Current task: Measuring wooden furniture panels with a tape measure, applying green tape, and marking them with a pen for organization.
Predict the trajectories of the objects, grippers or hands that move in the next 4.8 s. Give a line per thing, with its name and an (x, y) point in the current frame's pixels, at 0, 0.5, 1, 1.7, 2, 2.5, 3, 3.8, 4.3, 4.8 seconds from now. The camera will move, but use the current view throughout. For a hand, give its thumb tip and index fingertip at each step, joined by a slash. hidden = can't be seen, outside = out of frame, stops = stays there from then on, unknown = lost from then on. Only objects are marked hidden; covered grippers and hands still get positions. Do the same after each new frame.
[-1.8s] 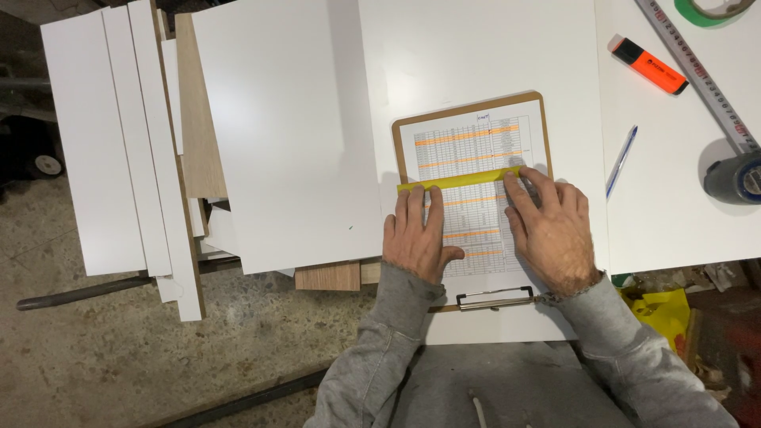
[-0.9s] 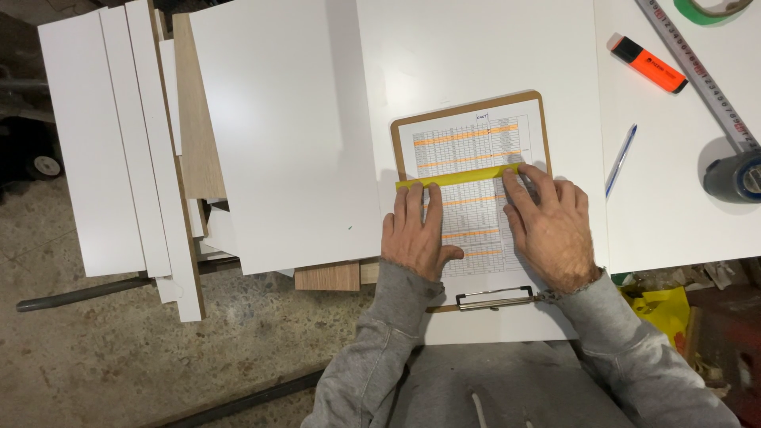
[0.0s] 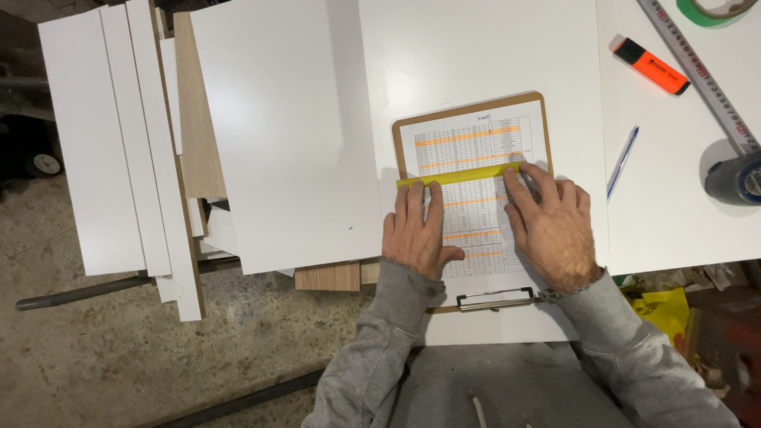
yellow strip: (461, 175) (461, 174) (461, 174) (462, 170) (461, 168) (461, 166) (462, 165) (462, 163) stops
left hand: (459, 263)/(431, 188) (458, 263)/(431, 187) (458, 262)/(432, 186) (458, 263)/(432, 182) (458, 265)/(432, 180) (458, 263)/(430, 177) (458, 263)/(430, 177) (455, 259)/(429, 175) stops
right hand: (509, 213)/(512, 175) (509, 212)/(513, 176) (509, 211)/(513, 176) (508, 209)/(513, 172) (507, 207)/(513, 170) (507, 206)/(513, 167) (507, 205)/(512, 164) (508, 203)/(512, 164) (508, 199)/(513, 162) (508, 197)/(512, 160)

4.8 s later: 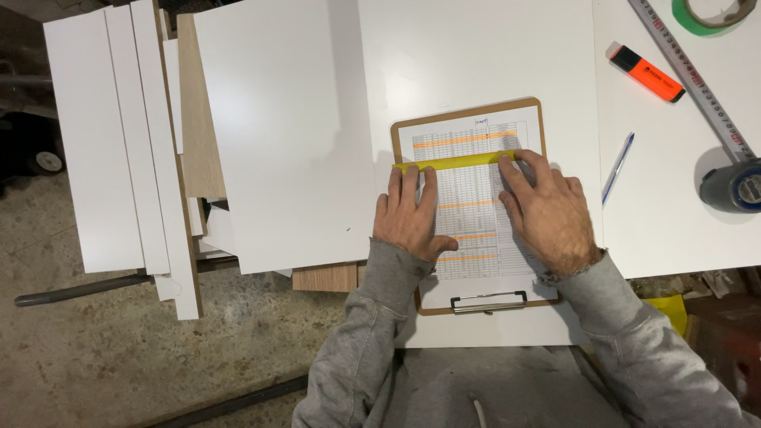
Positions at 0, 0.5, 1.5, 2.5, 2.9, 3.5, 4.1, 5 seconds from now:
grey tape measure: (732, 188) (732, 188) (732, 188) outside (730, 269) (694, 331) (705, 350) (710, 363)
left hand: (452, 254)/(425, 172) (452, 253)/(427, 172) (458, 254)/(428, 174) (407, 231)/(385, 201) (346, 288)/(351, 256) (367, 311)/(356, 308) (382, 313)/(377, 309) (382, 314)/(374, 307)
right hand: (503, 200)/(508, 163) (509, 191)/(508, 160) (508, 191)/(506, 160) (743, 186)/outside (720, 300)/(687, 267) (659, 332)/(641, 304) (682, 366)/(663, 323) (685, 372)/(670, 317)

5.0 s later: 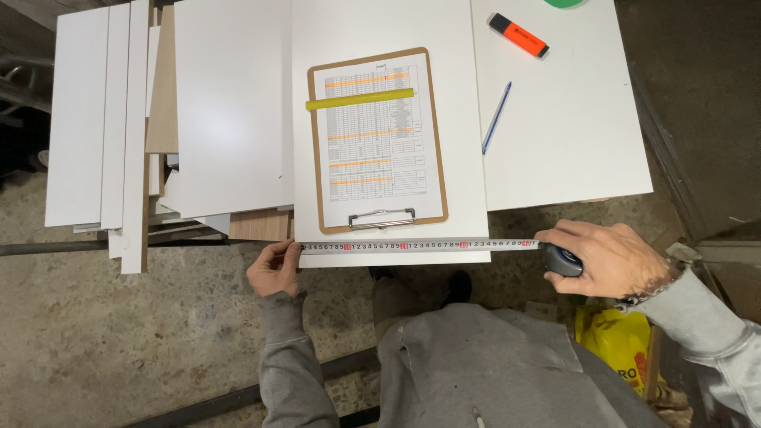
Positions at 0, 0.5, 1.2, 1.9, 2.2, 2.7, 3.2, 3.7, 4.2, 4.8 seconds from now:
grey tape measure: (561, 260) (560, 262) (553, 257) (561, 203) (631, 176) (631, 176) (558, 122) stops
left hand: (294, 243)/(289, 240) (293, 244)/(289, 239) (296, 250)/(292, 243) (271, 155)/(268, 144) (278, 130)/(275, 118) (199, 154)/(231, 143) (297, 123)/(296, 106) (312, 126)/(309, 101) (318, 129)/(308, 101) (319, 131)/(314, 102)
right hand: (549, 279)/(539, 235) (550, 278)/(541, 235) (542, 279)/(541, 235) (533, 216)/(551, 185) (602, 180)/(609, 179) (607, 176)/(619, 179) (484, 106)/(496, 86) (408, 109)/(403, 92) stops

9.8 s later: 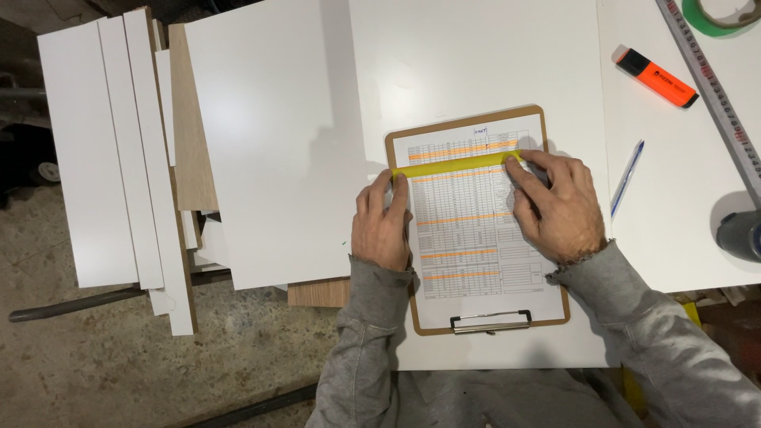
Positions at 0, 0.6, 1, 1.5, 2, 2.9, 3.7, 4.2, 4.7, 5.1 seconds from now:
left hand: (399, 217)/(400, 176) (400, 218)/(399, 176) (399, 217)/(399, 174) (398, 216)/(399, 173) (399, 215)/(399, 174) (399, 215)/(399, 168) (397, 215)/(399, 166) (397, 216)/(398, 165) (397, 214)/(399, 165) (406, 220)/(393, 191)
right hand: (521, 195)/(513, 166) (521, 196)/(512, 166) (522, 196)/(513, 164) (522, 195)/(512, 163) (521, 195)/(513, 162) (520, 193)/(512, 157) (518, 191)/(512, 154) (520, 192)/(513, 155) (521, 191)/(524, 150) unknown

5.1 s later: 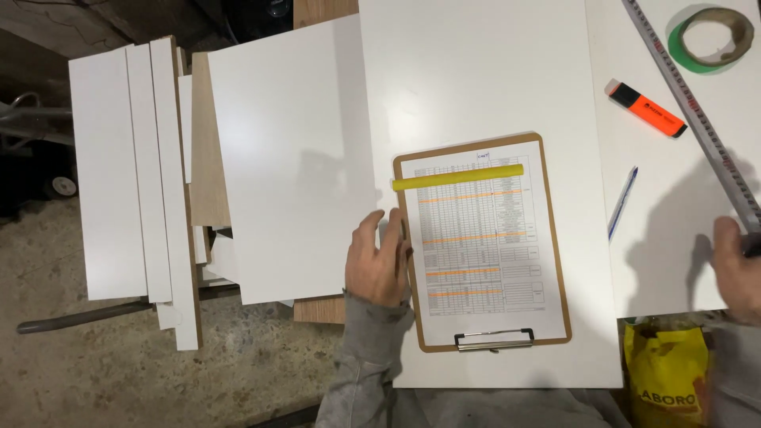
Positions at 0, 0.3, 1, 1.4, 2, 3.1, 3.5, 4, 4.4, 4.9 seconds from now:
grey tape measure: (739, 259) (746, 258) (622, 194) (579, 117) (606, 252) outside outside outside (630, 416) (720, 287)
left hand: (407, 240)/(395, 212) (477, 310)/(469, 281) (496, 355)/(494, 318) (489, 321)/(488, 313) (492, 357)/(495, 318) (477, 345)/(483, 309) (478, 343)/(483, 310) (480, 344)/(488, 319) (482, 358)/(489, 328) (458, 376)/(446, 353)

